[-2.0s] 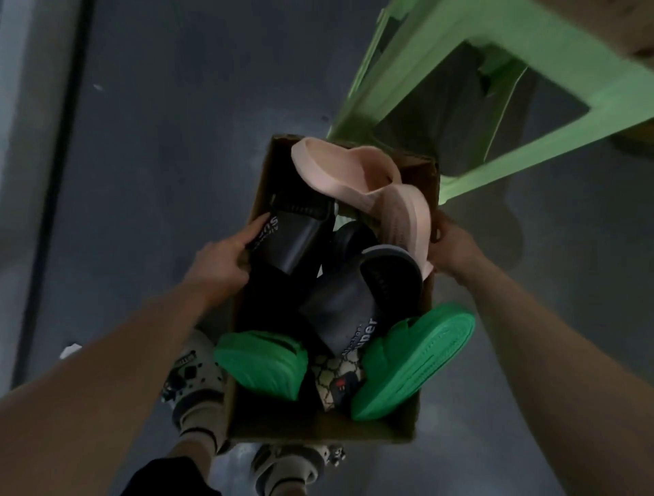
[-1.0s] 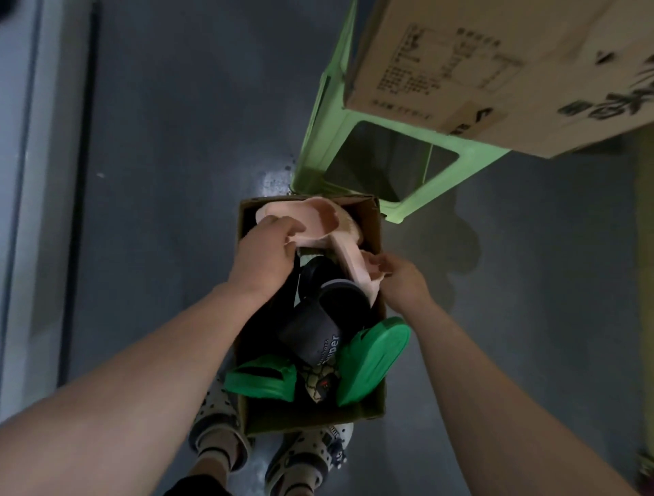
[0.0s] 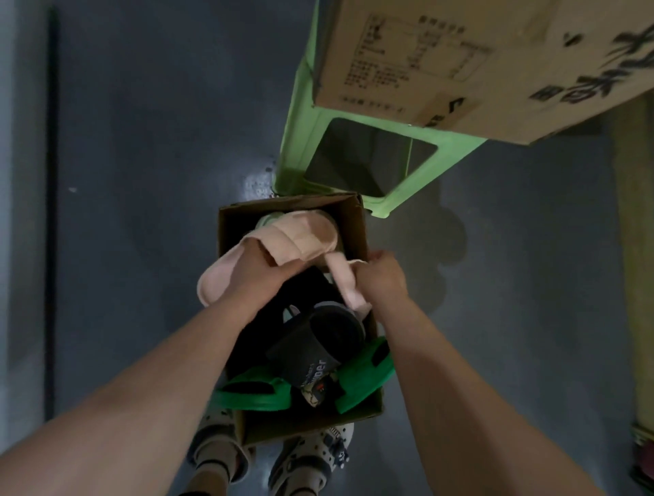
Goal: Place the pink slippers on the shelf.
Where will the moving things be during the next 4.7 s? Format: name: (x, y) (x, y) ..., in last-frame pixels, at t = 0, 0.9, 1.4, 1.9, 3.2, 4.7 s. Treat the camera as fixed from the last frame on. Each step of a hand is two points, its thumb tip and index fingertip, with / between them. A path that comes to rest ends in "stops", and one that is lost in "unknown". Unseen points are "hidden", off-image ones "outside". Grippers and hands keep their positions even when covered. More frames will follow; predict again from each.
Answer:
pink slipper: (268, 254) (227, 311) outside hidden hidden hidden
pink slipper: (347, 278) (333, 225) hidden hidden hidden hidden
left hand: (303, 262)/(275, 236) (250, 323)/(212, 289) unknown
right hand: (354, 264)/(366, 258) (388, 221)/(402, 233) unknown

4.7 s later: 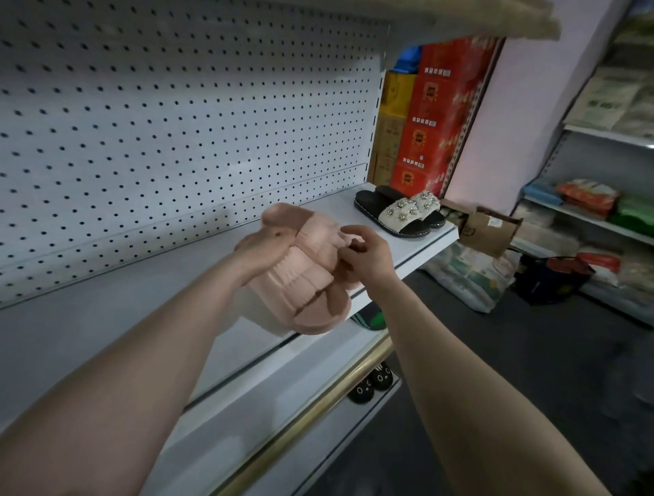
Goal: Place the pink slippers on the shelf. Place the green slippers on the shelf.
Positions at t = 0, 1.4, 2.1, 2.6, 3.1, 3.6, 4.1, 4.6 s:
pink slipper: (296, 286) (324, 257) (327, 253) (322, 245) stops
pink slipper: (317, 235) (349, 235) (352, 232) (361, 225) stops
left hand: (299, 242)/(302, 246) (353, 248)/(335, 214) (358, 247)/(343, 209) (379, 309)/(383, 278) outside/(467, 470) outside outside outside
right hand: (343, 254)/(339, 235) (378, 240)/(372, 225) (389, 239)/(390, 222) (416, 323)/(419, 304) outside outside outside outside

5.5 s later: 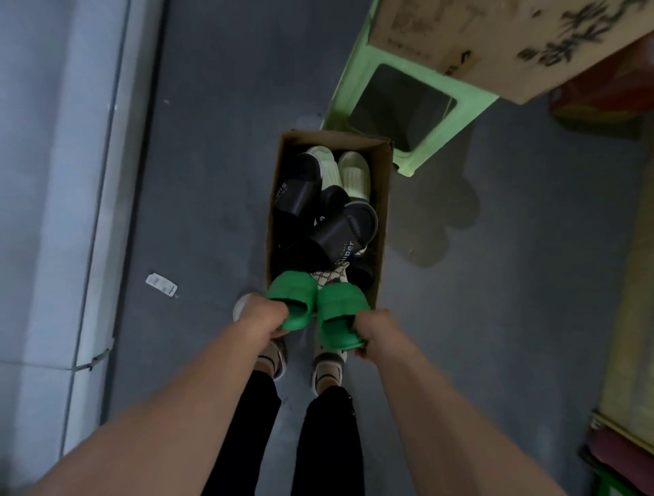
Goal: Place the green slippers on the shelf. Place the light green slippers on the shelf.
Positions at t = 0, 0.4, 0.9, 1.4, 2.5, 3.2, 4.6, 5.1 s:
bright green slipper: (291, 300) (265, 249) hidden hidden hidden hidden hidden hidden
bright green slipper: (342, 315) (354, 258) hidden hidden hidden hidden hidden hidden
left hand: (281, 317)/(278, 308) (268, 345)/(257, 311) unknown
right hand: (354, 324)/(357, 319) (380, 315)/(378, 288) unknown

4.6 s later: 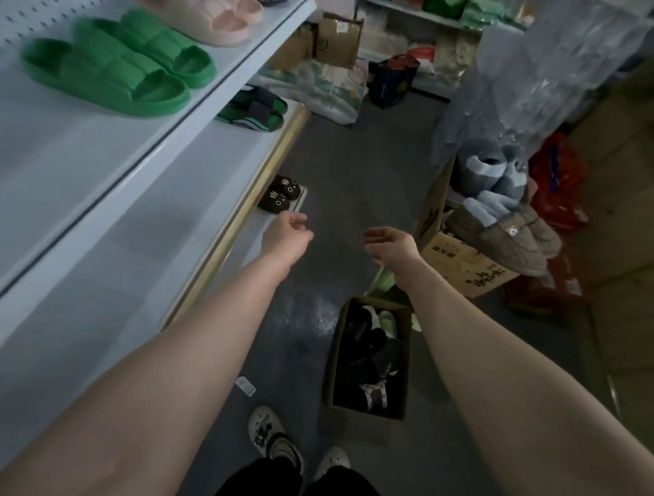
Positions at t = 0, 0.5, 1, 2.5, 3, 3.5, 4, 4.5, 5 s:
black slipper with Super lettering: (376, 364) (376, 364) (376, 364) (373, 364) (375, 369) (377, 396) stops
black slipper with Super lettering: (357, 329) (357, 329) (357, 329) (357, 329) (359, 334) (372, 361) stops
left hand: (309, 235)/(306, 219) (373, 312)/(373, 297) (373, 327)/(372, 316) (375, 366)/(364, 366) (381, 363)/(379, 364) (375, 378)/(359, 369) (374, 379)/(370, 372) (367, 334)/(362, 329) (371, 334)/(363, 322)
right hand: (367, 249)/(365, 237) (437, 346)/(432, 330) (433, 373)/(430, 357) (378, 335)/(370, 323) (374, 335)/(370, 328) (387, 369)/(388, 370) (387, 352)/(389, 349) (387, 322)/(388, 320) (385, 322)/(388, 316)

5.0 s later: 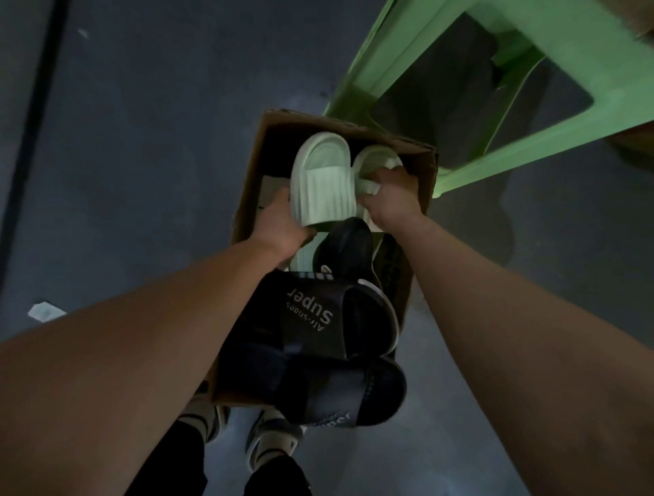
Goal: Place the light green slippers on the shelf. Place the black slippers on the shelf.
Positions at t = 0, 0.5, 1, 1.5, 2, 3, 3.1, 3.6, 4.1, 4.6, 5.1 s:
light green slipper: (323, 196) (309, 120) hidden hidden hidden hidden hidden hidden hidden hidden hidden
light green slipper: (376, 182) (423, 145) hidden hidden hidden hidden hidden hidden hidden hidden hidden
left hand: (318, 230)/(302, 194) (282, 195)/(261, 148) unknown
right hand: (363, 191)/(372, 174) (417, 170)/(423, 152) unknown

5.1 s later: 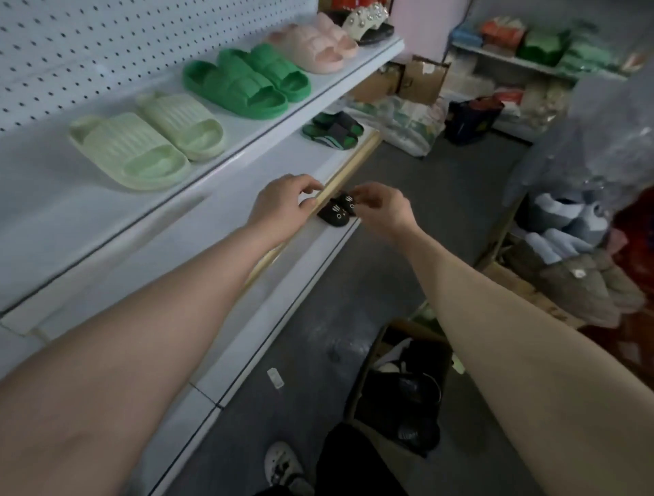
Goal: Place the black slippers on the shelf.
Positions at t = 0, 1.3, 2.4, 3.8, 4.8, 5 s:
black slipper with Super lettering: (401, 424) (401, 424) (403, 424) (386, 357) (10, 414) outside
black slipper with Super lettering: (403, 390) (403, 390) (403, 384) (397, 306) (143, 271) (92, 272)
left hand: (313, 199)/(320, 187) (412, 380)/(408, 365) (406, 423)/(398, 419) (386, 341)/(378, 334) (34, 347)/(37, 324) outside
right hand: (359, 210)/(348, 195) (464, 399)/(454, 384) (425, 389)/(422, 384) (435, 322)/(424, 312) (217, 294)/(202, 286) (164, 296)/(158, 288)

